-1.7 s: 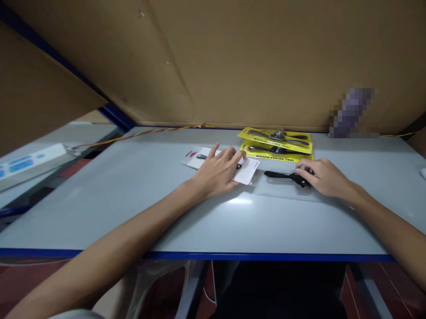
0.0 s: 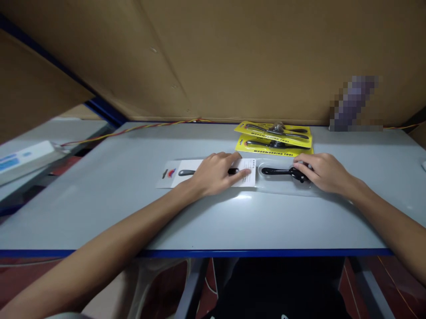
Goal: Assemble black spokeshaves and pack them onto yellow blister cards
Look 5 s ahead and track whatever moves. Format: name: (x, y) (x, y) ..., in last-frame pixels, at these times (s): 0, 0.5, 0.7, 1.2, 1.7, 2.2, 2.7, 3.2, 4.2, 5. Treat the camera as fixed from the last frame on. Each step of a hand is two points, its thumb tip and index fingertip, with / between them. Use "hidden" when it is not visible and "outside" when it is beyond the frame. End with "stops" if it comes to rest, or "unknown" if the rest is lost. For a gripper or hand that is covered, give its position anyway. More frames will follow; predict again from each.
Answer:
black spokeshave: (297, 174) (296, 179) (296, 179) (294, 179) (286, 189) (312, 207) hidden hidden (284, 164) (285, 168)
yellow backing card: (208, 174) (216, 174) (213, 173) (218, 179) (249, 187) (268, 187) (268, 188) (272, 185) (276, 166) (278, 169)
clear plastic blister: (296, 177) (295, 183) (295, 183) (293, 182) (288, 195) (318, 212) hidden hidden (283, 167) (283, 169)
left hand: (249, 169)/(237, 169) (251, 178)/(243, 172) (250, 175)/(242, 170) (259, 169)/(252, 162) (288, 163)/(289, 141) (317, 225)/(330, 185) (321, 261)/(344, 230) (325, 264)/(345, 242) (239, 153)/(231, 152) (235, 153)/(225, 154)
right hand: (295, 164)/(292, 168) (295, 168)/(291, 171) (295, 168)/(291, 172) (289, 170)/(287, 174) (268, 177)/(260, 185) (273, 177)/(274, 172) (259, 165)/(257, 170) (262, 178)/(261, 181) (291, 170)/(284, 158) (284, 175)/(283, 160)

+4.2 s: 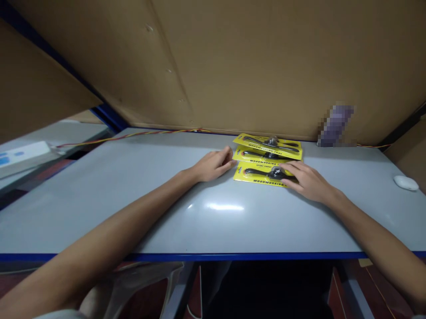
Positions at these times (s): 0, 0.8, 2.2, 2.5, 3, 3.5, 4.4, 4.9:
black spokeshave: (272, 144) (272, 144) (272, 144) (272, 144) (272, 144) (268, 141) (278, 171) (307, 190)
yellow backing card: (270, 175) (271, 176) (185, 151) (189, 163) (185, 165) stops
yellow backing card: (268, 146) (268, 146) (268, 146) (268, 146) (268, 146) (263, 141) (200, 131) (193, 157)
clear plastic blister: (276, 175) (275, 177) (270, 178) (337, 167) hidden hidden (339, 174) (339, 174)
clear plastic blister: (271, 144) (271, 144) (271, 144) (271, 144) (271, 144) (267, 141) (271, 168) (350, 170)
left hand: (236, 162)/(228, 161) (233, 161)/(224, 162) (156, 129)/(159, 135) (187, 139)/(183, 137) (224, 145)/(228, 145) (215, 138)/(213, 144) (166, 116)/(173, 117) (162, 134)/(145, 124)
right hand: (283, 179)/(277, 168) (277, 183)/(276, 170) (268, 182)/(269, 168) (324, 162)/(329, 154) (295, 142)/(298, 146) (268, 148)/(268, 138) (276, 177)/(279, 164) (344, 170)/(347, 153)

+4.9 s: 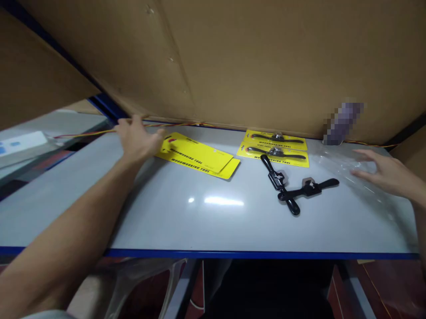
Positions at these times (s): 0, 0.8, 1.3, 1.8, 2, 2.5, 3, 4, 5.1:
black spokeshave: (310, 189) (305, 182) (286, 170) (276, 173) stops
black spokeshave: (276, 153) (276, 153) (276, 153) (276, 153) (276, 153) (277, 152) (290, 132) (264, 144) (282, 151)
yellow backing card: (273, 155) (273, 155) (273, 155) (273, 155) (273, 155) (274, 153) (280, 129) (254, 141) (193, 157)
clear plastic blister: (276, 153) (276, 153) (276, 153) (276, 153) (276, 153) (275, 152) (287, 131) (265, 142) (348, 171)
left hand: (163, 128)/(145, 117) (213, 146)/(214, 147) (221, 153)/(219, 151) (220, 149)/(216, 147) (221, 154)/(220, 150) (223, 155)/(225, 151) (223, 137)/(224, 140) (218, 131)/(219, 131) (189, 137)/(190, 131)
right hand: (349, 170)/(352, 152) (305, 190)/(304, 183) (285, 169)/(286, 164) (273, 186)/(274, 168) (281, 149)/(283, 146) (273, 160)/(274, 150) (283, 140)/(287, 126) (266, 154)/(270, 139) (347, 178)/(352, 167)

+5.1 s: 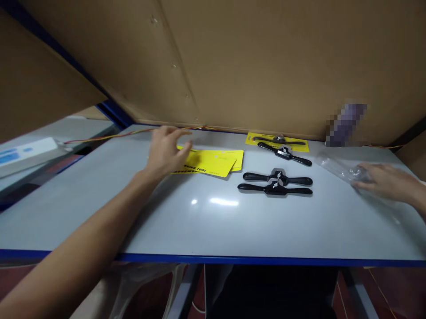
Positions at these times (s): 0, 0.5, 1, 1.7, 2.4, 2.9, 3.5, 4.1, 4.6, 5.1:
black spokeshave: (284, 153) (285, 158) (279, 173) (275, 172) stops
black spokeshave: (280, 140) (280, 140) (280, 141) (270, 139) (272, 153) (272, 161) stops
yellow backing card: (277, 142) (277, 142) (277, 143) (262, 136) (213, 139) (195, 153) (195, 155) (193, 156) (193, 160) (197, 160)
clear plastic blister: (279, 140) (279, 140) (279, 142) (268, 138) (272, 152) (318, 137) (341, 166) (346, 171) stops
left hand: (192, 142)/(194, 136) (289, 156)/(290, 150) (283, 172)/(280, 178) (230, 115)/(240, 123) (176, 123)/(176, 121) (161, 132)/(156, 132) (227, 180)/(230, 147) (241, 167)/(237, 153) (240, 161)/(240, 151) (263, 178)/(248, 184)
right hand: (351, 181)/(356, 170) (288, 137)/(283, 132) (276, 147)/(277, 142) (269, 149)/(265, 128) (270, 160)/(267, 146) (321, 147)/(321, 132) (323, 166)/(322, 153) (298, 173)/(299, 167) (269, 163)/(262, 160) (273, 186)/(283, 187)

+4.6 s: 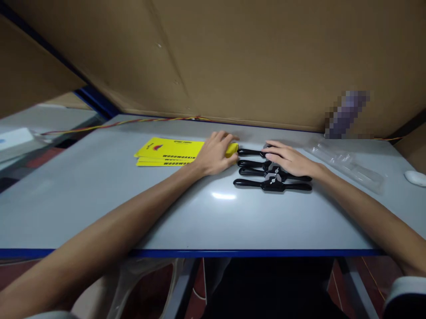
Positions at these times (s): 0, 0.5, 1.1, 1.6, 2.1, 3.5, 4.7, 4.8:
left hand: (238, 153)/(238, 143) (261, 170)/(245, 176) (258, 175)/(244, 180) (260, 184)/(246, 187) (258, 183)/(242, 192) (267, 189)/(266, 184) (265, 192)/(259, 189) (266, 191)/(259, 189)
right hand: (267, 155)/(260, 152) (272, 179)/(281, 180) (270, 183)/(277, 182) (274, 185)/(280, 184) (273, 187)/(281, 186) (285, 186)/(284, 185) (276, 188)/(286, 191) (277, 187)/(286, 193)

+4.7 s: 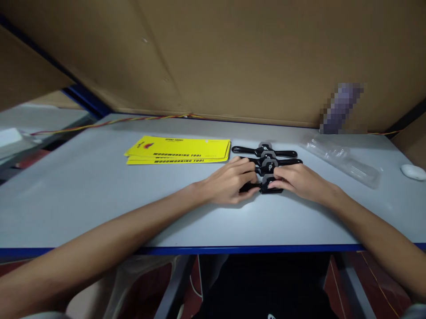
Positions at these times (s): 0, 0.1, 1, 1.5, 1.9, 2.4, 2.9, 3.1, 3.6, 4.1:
right hand: (268, 184)/(279, 187) (269, 183)/(279, 188) (267, 181)/(275, 188) (271, 186)/(271, 188) (266, 182)/(271, 186) (277, 184)/(279, 190) (266, 180)/(270, 185) (273, 182)/(273, 181) (266, 186)/(272, 178) (272, 181)/(272, 182)

